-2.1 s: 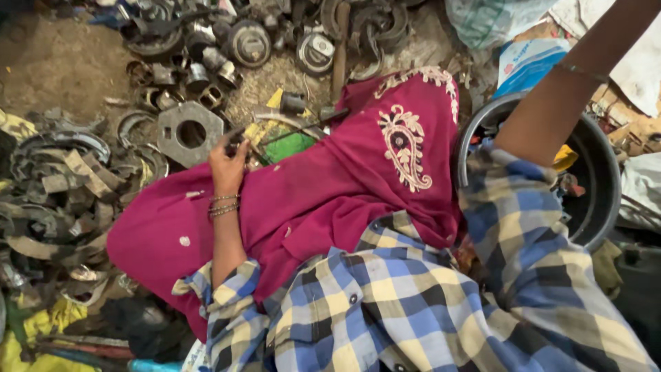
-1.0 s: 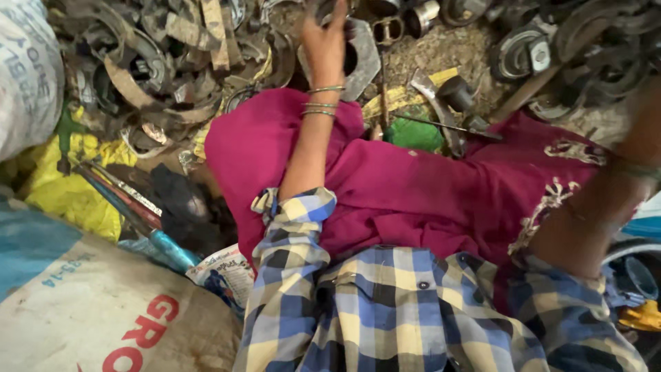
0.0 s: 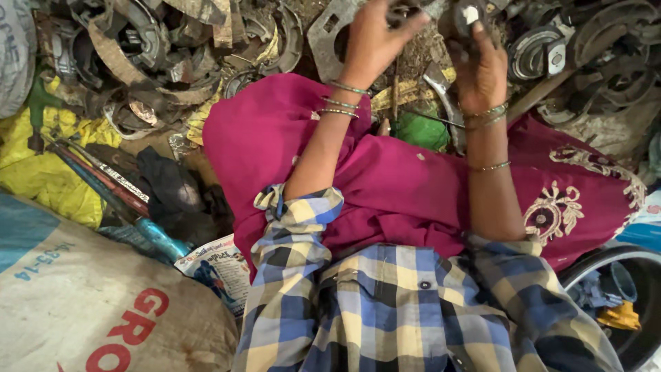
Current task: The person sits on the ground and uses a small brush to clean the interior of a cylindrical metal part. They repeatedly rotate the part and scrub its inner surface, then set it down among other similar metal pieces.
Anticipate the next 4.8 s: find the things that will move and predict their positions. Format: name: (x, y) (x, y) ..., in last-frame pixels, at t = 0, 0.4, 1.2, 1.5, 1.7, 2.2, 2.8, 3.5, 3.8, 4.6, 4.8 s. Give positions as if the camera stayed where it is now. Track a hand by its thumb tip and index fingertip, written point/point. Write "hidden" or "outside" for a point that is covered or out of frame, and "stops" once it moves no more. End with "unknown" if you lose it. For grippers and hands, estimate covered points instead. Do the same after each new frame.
grooved metal piston: (465, 19) (444, 55) (466, 85) (468, 83) (466, 84) (460, 93) (466, 97) (467, 95) (455, 88) stops
left hand: (426, 18)/outside (461, 78)/(464, 23) (469, 84)/(467, 75) (483, 83)/(476, 61) (482, 84)/(476, 53) (472, 109)/(491, 59) (473, 120)/(496, 67) (475, 118)/(492, 69) (482, 106)/(475, 63) (480, 113)/(481, 66) (483, 112)/(478, 67)
right hand: (477, 26)/(476, 15) (478, 69)/(457, 73) (502, 92)/(482, 89) (511, 86)/(489, 76) (505, 86)/(492, 68) (505, 88)/(485, 70) (515, 89)/(487, 87) (521, 90)/(483, 81) (505, 91)/(486, 75) (498, 88)/(485, 87) (497, 88)/(483, 84)

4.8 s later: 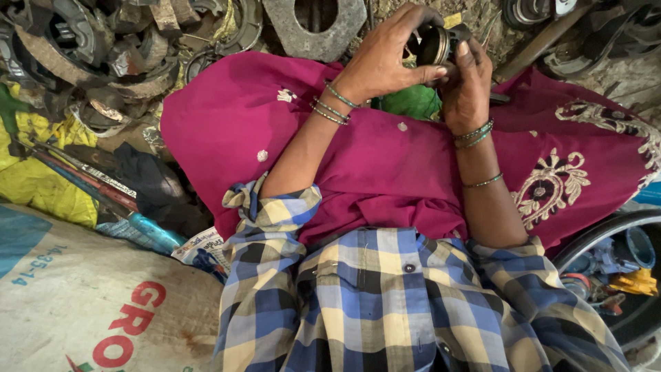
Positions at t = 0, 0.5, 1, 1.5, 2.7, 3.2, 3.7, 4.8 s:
grooved metal piston: (434, 46) (433, 51) (433, 48) (432, 53) (439, 48) (447, 58) (443, 134) (429, 150)
left hand: (447, 75)/(436, 20) (447, 70)/(430, 28) (442, 61)/(437, 19) (432, 30)/outside (436, 56)/(441, 28) (433, 52)/(433, 32) (442, 139)/(436, 115) (423, 148)/(419, 135)
right hand: (464, 43)/(452, 38) (460, 44)/(448, 34) (453, 48)/(452, 30) (440, 59)/(443, 33) (454, 45)/(453, 25) (458, 58)/(456, 35) (487, 117)/(466, 110) (461, 133)/(434, 119)

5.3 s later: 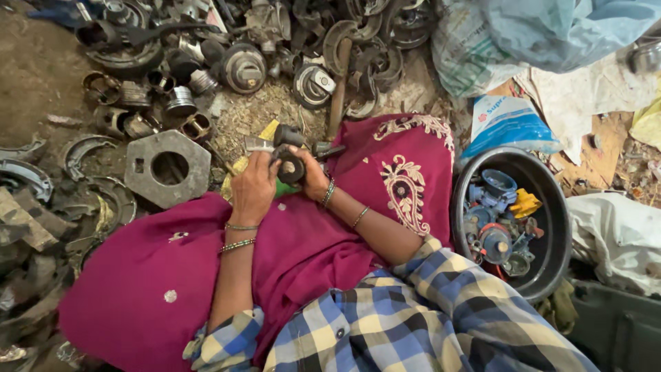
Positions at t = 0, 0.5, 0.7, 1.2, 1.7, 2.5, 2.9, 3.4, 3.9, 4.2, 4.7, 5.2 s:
grooved metal piston: (288, 167) (288, 162) (289, 158) (282, 158) (281, 162) (286, 153) (285, 152) (284, 154) (280, 148) stops
left hand: (279, 163)/(269, 158) (277, 156)/(271, 153) (278, 155)/(271, 153) (268, 151)/(265, 144) (276, 158)/(265, 156) (288, 169)/(280, 156) (281, 167)/(282, 155) (281, 165)/(275, 162) (280, 163)/(277, 153) (271, 159)/(266, 151) (263, 155)/(259, 153) (274, 158)/(265, 156)

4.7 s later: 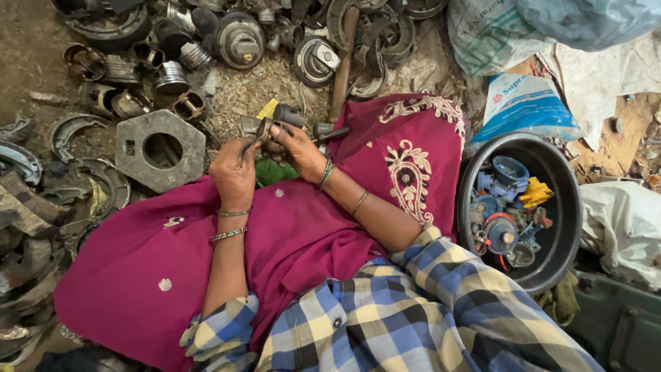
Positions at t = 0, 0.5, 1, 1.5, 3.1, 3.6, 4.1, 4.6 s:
grooved metal piston: (268, 134) (272, 137) (268, 147) (261, 147) (259, 152) (253, 181) (288, 153) (284, 152)
left hand: (256, 144)/(251, 141) (267, 146)/(258, 145) (268, 146)/(255, 146) (252, 141)/(244, 148) (243, 139)/(230, 137) (203, 133)/(190, 140) (148, 95)/(126, 98) (120, 98)/(90, 88)
right hand: (271, 124)/(262, 133) (278, 117)/(265, 137) (268, 127)/(260, 140) (261, 136)/(251, 132) (244, 175)/(250, 127) (263, 184)/(241, 181) (268, 158)/(273, 116) (260, 160)/(262, 120)

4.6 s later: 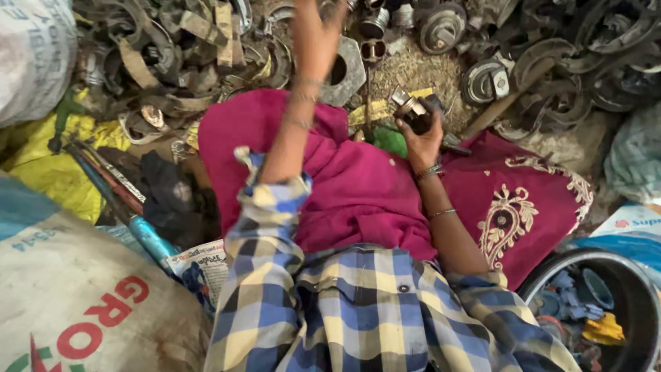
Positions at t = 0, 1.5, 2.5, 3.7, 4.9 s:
grooved metal piston: (414, 114) (390, 106) (378, 114) (392, 107) (392, 102)
left hand: outside (381, 119)/(392, 83) (373, 125)/(377, 96) (387, 122)/(393, 86) (392, 115)/(394, 86)
right hand: (392, 107)/(418, 77) (407, 106)/(401, 97) (391, 112)/(384, 108) (403, 115)/(405, 99) (406, 103)/(405, 95)

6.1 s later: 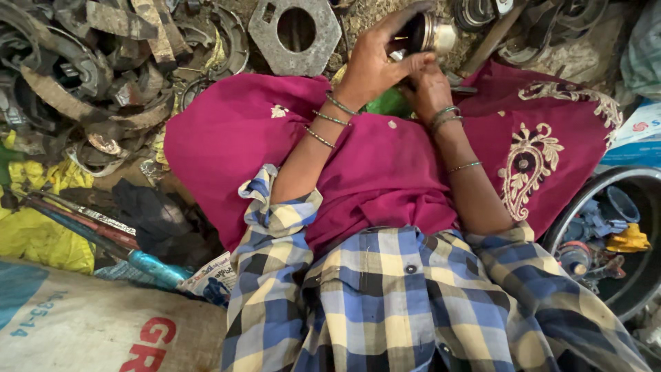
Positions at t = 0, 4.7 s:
black-handled screwdriver: (458, 90) (446, 51)
right hand: (394, 84)/(399, 63) (483, 83)/(464, 62)

